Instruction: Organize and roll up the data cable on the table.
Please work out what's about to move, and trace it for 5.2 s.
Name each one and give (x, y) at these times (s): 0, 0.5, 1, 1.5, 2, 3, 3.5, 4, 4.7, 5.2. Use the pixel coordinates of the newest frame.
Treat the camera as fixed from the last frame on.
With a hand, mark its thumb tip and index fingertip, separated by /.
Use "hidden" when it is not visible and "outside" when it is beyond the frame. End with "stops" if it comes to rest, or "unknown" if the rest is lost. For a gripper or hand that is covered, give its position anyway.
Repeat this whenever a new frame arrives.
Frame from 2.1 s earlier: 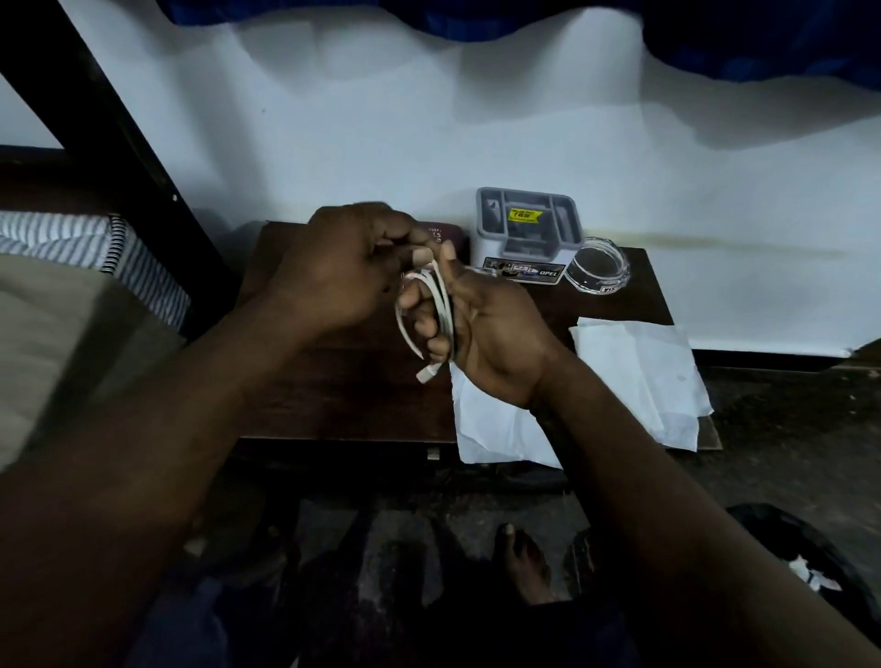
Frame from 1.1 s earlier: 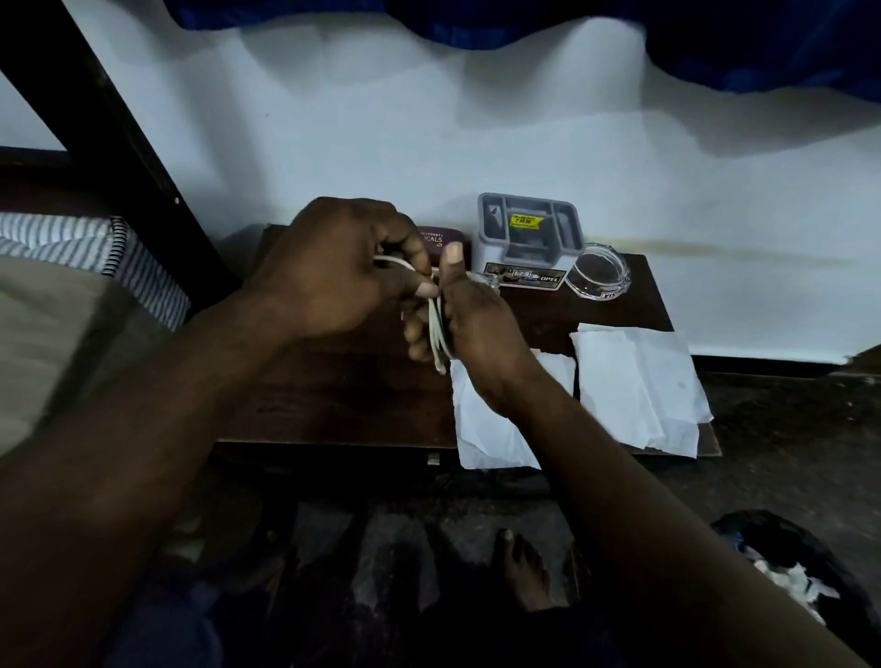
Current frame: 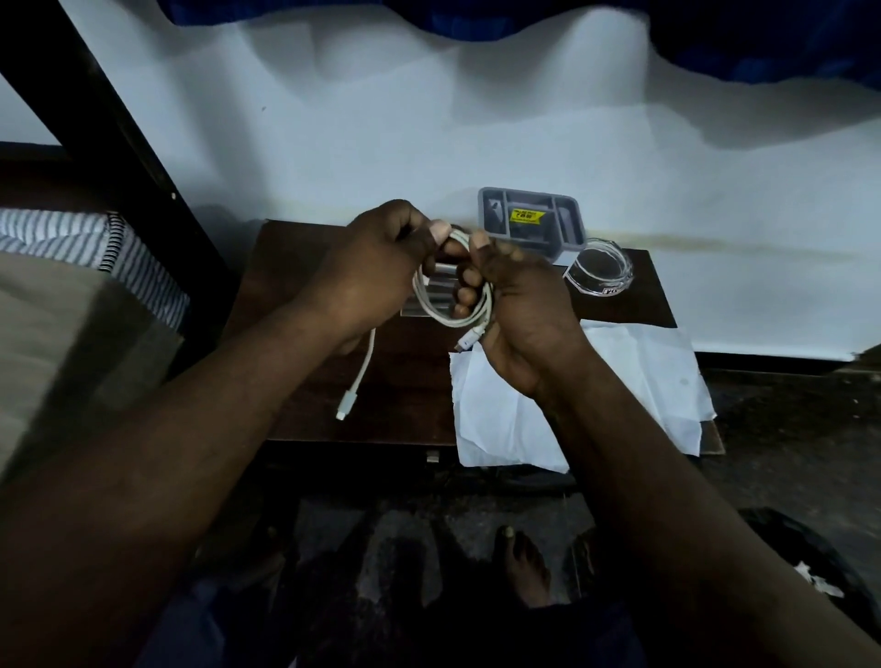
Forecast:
white data cable: (450, 282) (472, 275) (448, 268) (436, 245) (391, 201) (451, 254) (449, 257) (418, 217) (452, 250) (430, 266)
left hand: (442, 220)/(432, 253) (437, 245)/(459, 262) (419, 230)/(432, 263) (397, 213)/(411, 235) (345, 179)/(367, 200) (427, 218)/(443, 257) (430, 222)/(446, 260) (376, 193)/(399, 219) (434, 206)/(466, 235) (405, 215)/(410, 238)
right hand: (474, 234)/(452, 252) (510, 241)/(490, 254) (473, 243)/(452, 264) (464, 245)/(454, 273) (413, 304)/(400, 317) (488, 243)/(479, 222) (468, 267)/(472, 267) (472, 231)/(488, 285) (497, 239)/(500, 234) (485, 237)/(511, 225)

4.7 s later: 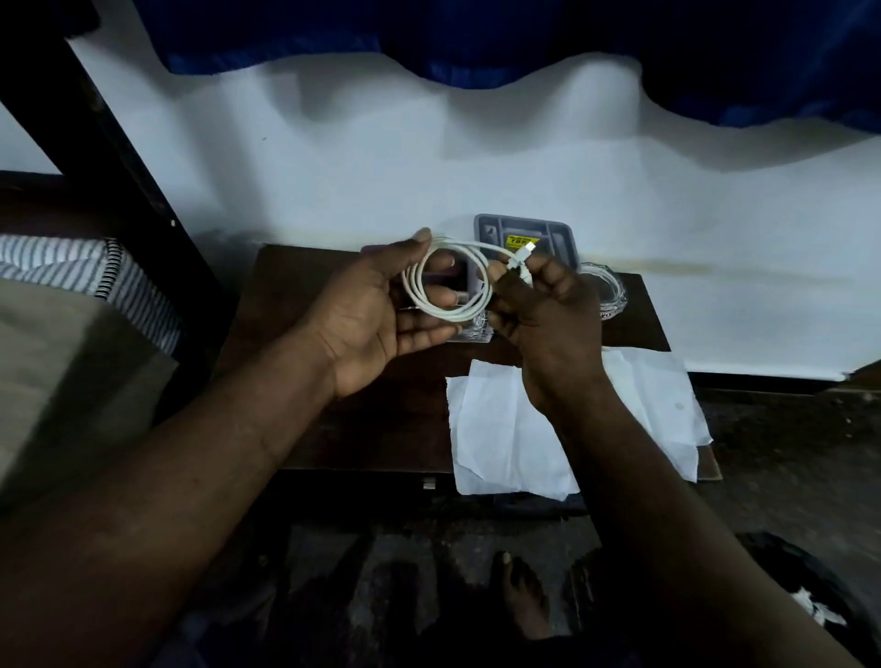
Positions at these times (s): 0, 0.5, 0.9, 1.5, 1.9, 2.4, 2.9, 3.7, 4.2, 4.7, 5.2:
white data cable: (449, 280) (428, 295) (426, 312) (434, 302) (431, 309) (417, 320) (390, 311) (351, 299) (338, 308) (327, 295) (285, 272)
left hand: (431, 238)/(463, 265) (403, 245)/(408, 268) (420, 266)/(425, 279) (446, 260)/(444, 280) (451, 252)/(447, 275) (420, 254)/(426, 272) (374, 259)/(398, 254) (356, 253)/(354, 252) (328, 239)/(337, 267) (301, 276)/(302, 282) (250, 259)/(254, 261)
right hand: (494, 269)/(496, 264) (481, 267)/(507, 255) (492, 274)/(492, 270) (445, 338)/(421, 324) (432, 296)/(431, 312) (405, 345)/(401, 338) (409, 309)/(424, 314) (371, 307)/(355, 310) (323, 309)/(334, 311) (376, 278)/(368, 269) (353, 252)/(382, 238)

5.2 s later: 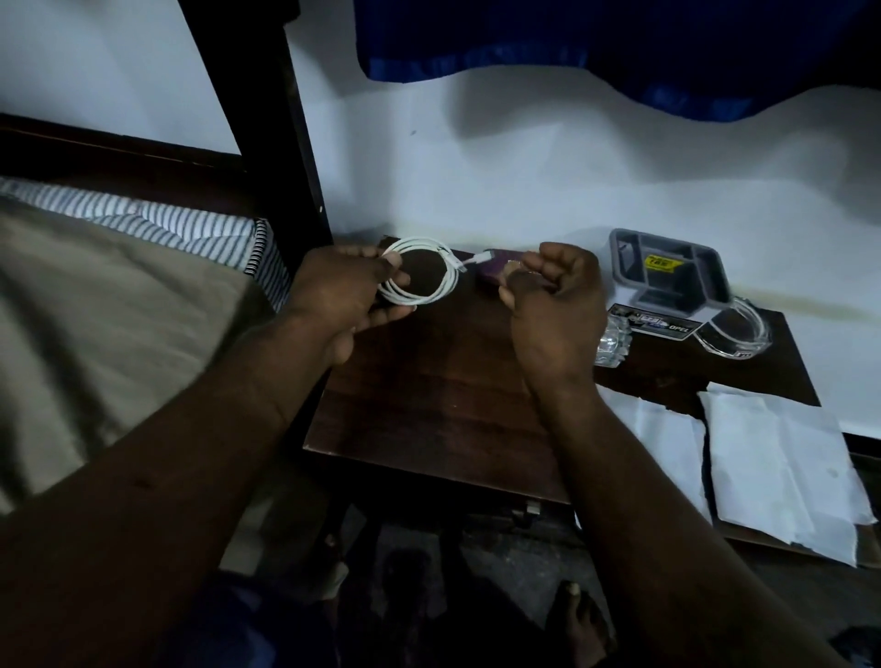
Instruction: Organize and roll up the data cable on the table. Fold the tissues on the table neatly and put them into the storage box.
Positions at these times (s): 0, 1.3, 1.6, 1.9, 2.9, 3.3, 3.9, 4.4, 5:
white data cable: (420, 270) (430, 271) (431, 261) (430, 248) (437, 262) (424, 265) stops
left hand: (397, 255)/(397, 256) (408, 284)/(411, 261) (410, 291)/(418, 261) (415, 303)/(423, 286) (438, 296)/(442, 262) (504, 346)/(513, 310) (644, 461)/(642, 433) (645, 432)/(648, 408) (591, 441)/(575, 429)
right hand: (510, 260)/(539, 248) (448, 304)/(441, 283) (446, 294)/(439, 276) (440, 296)/(429, 274) (465, 321)/(461, 289) (561, 367)/(558, 338) (677, 497)/(685, 480) (670, 458)/(688, 446) (648, 456)/(666, 443)

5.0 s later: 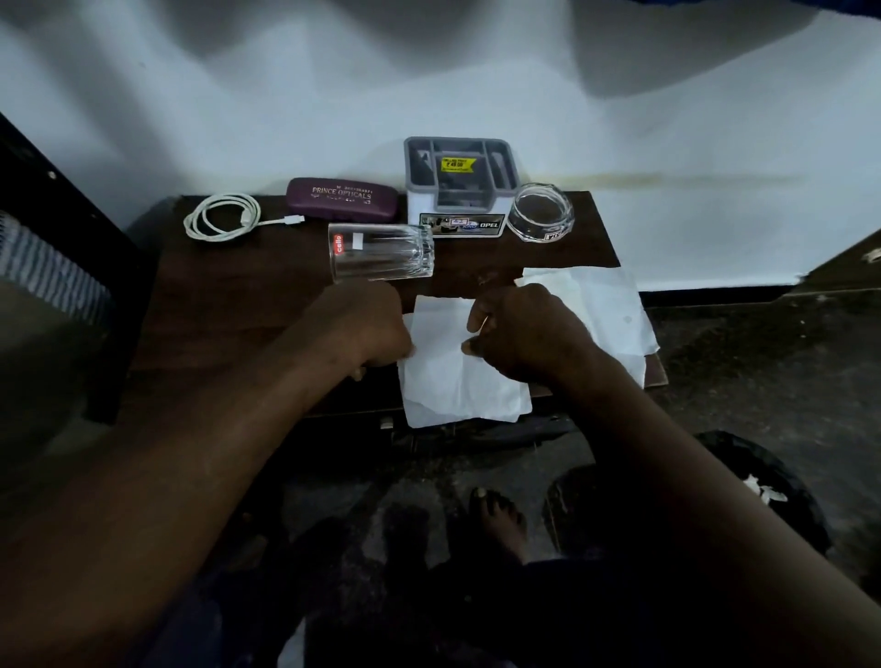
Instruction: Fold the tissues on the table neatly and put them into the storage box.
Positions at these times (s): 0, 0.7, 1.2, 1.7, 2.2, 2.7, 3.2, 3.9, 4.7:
small stack of white tissues: (454, 364) (448, 365) (447, 363) (457, 382) (445, 395) (448, 371) (452, 377) (450, 378) (455, 393)
white tissue sheet: (592, 306) (592, 306) (592, 306) (592, 306) (592, 306) (592, 306) (592, 306) (555, 342) (564, 329)
left hand: (410, 347)/(386, 340) (423, 304)/(414, 317) (428, 307)/(424, 313) (407, 332)/(396, 341) (417, 338)/(398, 337) (408, 310)/(400, 308) (430, 301)/(420, 296) (442, 305)/(432, 309) (549, 299)/(545, 301)
right hand: (463, 346)/(477, 330) (450, 361)/(461, 341) (448, 357)/(464, 340) (458, 340)/(474, 328) (537, 322)/(567, 325) (536, 325)/(551, 325) (506, 300)/(545, 320) (525, 273)/(543, 300) (580, 325)/(600, 322)

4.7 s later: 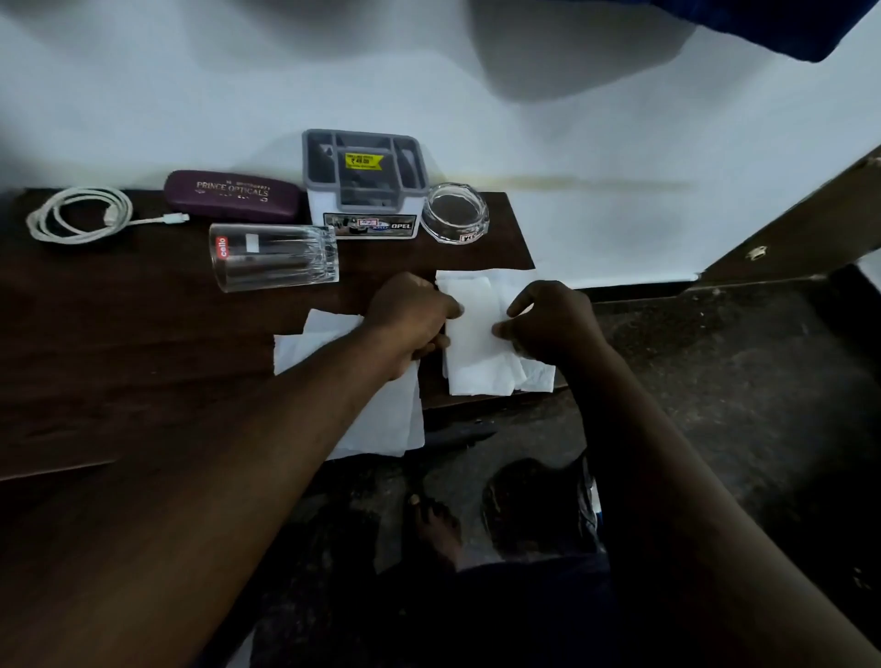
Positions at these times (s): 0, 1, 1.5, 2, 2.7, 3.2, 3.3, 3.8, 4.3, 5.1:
white tissue sheet: (478, 333) (375, 320) (298, 242) (321, 300) (351, 384) (342, 377) (339, 378) (316, 407) stops
white tissue sheet: hidden hidden hidden hidden hidden (450, 337) (437, 319) (374, 302) (339, 289) (346, 283)
left hand: (460, 304)/(456, 306) (393, 247)/(402, 246) (324, 159)/(398, 230) (334, 290)/(348, 260) (310, 385)/(313, 353) (301, 379)/(289, 344) (292, 369)/(272, 320) (317, 235)/(337, 252) (328, 278)/(323, 261) (353, 273)/(329, 243)
right hand: (494, 329)/(514, 324) (404, 266)/(412, 258) (409, 242)/(366, 213) (422, 272)/(397, 259) (404, 334)/(408, 329) (440, 300)/(441, 293) (440, 275)/(431, 268) (395, 273)/(387, 268) (389, 255)/(407, 264) (367, 256)/(367, 262)

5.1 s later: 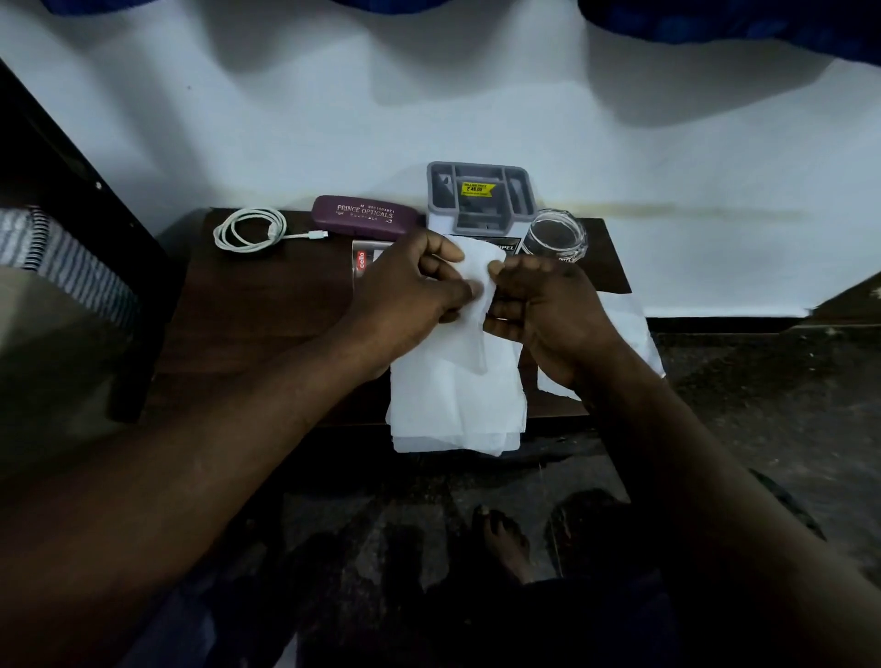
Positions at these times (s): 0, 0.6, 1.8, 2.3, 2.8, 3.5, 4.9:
white tissue sheet: (471, 296) (471, 304) (455, 383) (459, 371) (519, 303) (613, 326) (600, 358)
white tissue sheet: (619, 337) (619, 337) (619, 337) (619, 337) (619, 337) (619, 337) (613, 421)
left hand: (478, 287)/(459, 261) (467, 259)/(468, 271) (428, 357)/(394, 355) (456, 358)/(443, 346) (506, 281)/(518, 270) (578, 325)/(575, 313) (585, 343)/(574, 342)
right hand: (491, 273)/(492, 279) (479, 274)/(480, 275) (494, 355)/(524, 366) (491, 366)/(525, 370) (555, 278)/(528, 273) (629, 306)/(643, 304) (600, 343)/(617, 346)

